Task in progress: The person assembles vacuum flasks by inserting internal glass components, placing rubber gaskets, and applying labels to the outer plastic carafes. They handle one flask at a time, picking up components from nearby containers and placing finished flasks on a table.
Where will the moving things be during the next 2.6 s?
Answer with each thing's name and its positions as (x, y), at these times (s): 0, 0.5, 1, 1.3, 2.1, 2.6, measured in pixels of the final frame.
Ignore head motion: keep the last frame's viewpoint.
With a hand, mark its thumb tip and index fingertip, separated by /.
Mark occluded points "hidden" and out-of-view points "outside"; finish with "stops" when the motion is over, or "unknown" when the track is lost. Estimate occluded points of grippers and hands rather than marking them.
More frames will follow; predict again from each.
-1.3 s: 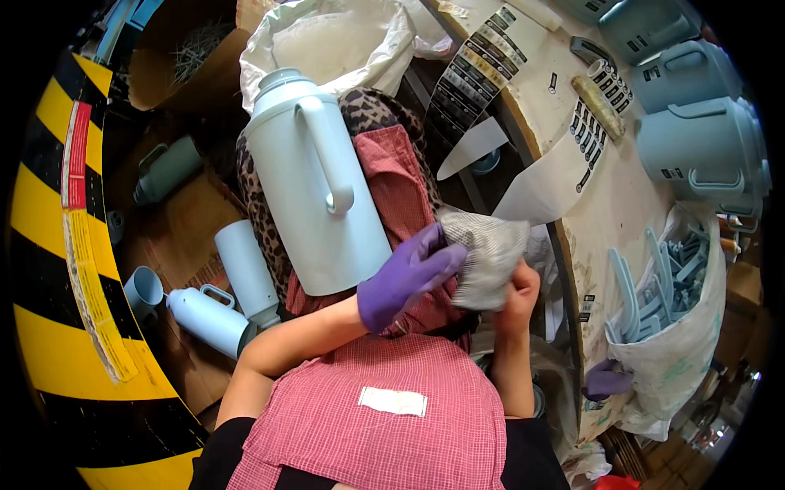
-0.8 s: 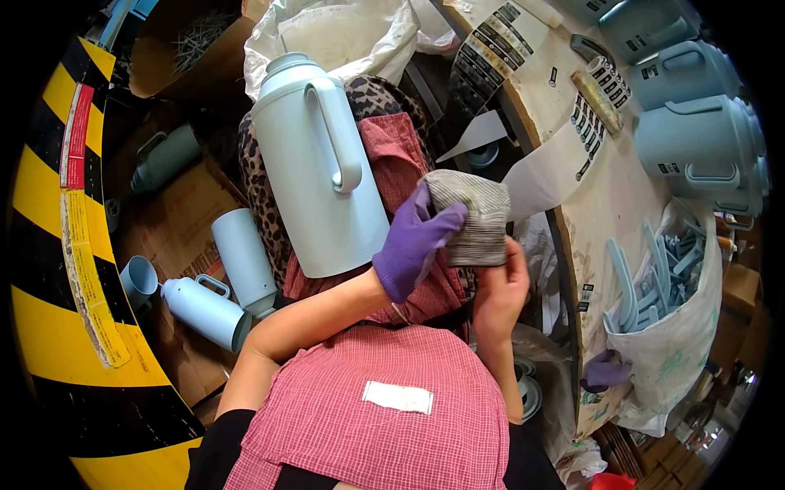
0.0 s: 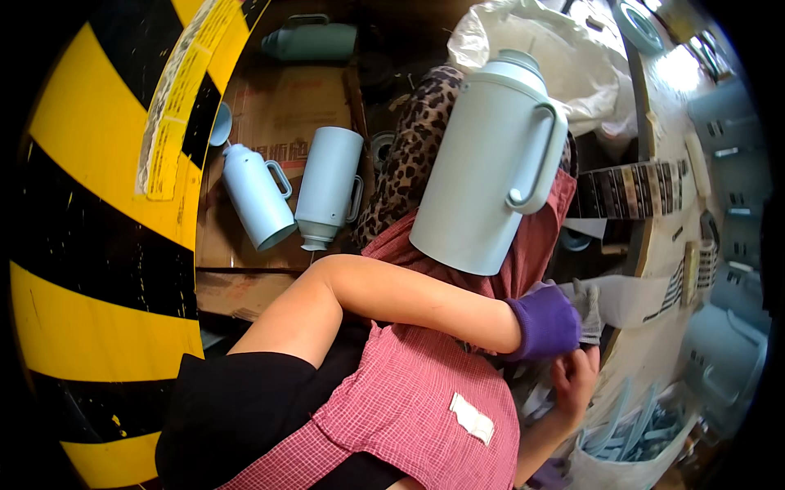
grey knit work glove: (584, 311) (573, 329) (561, 322) (562, 308) (577, 278) (603, 240)
left hand: (557, 341)/(550, 337) (529, 371)/(526, 362) (521, 374)/(516, 370) (518, 376)/(513, 370) (516, 375)/(512, 372) (540, 77)/(518, 66)
right hand: (574, 346)/(571, 349) (572, 339)/(568, 325) (570, 288)/(553, 277) (590, 277)/(589, 247) (603, 262)/(616, 224) (602, 203)/(605, 178)

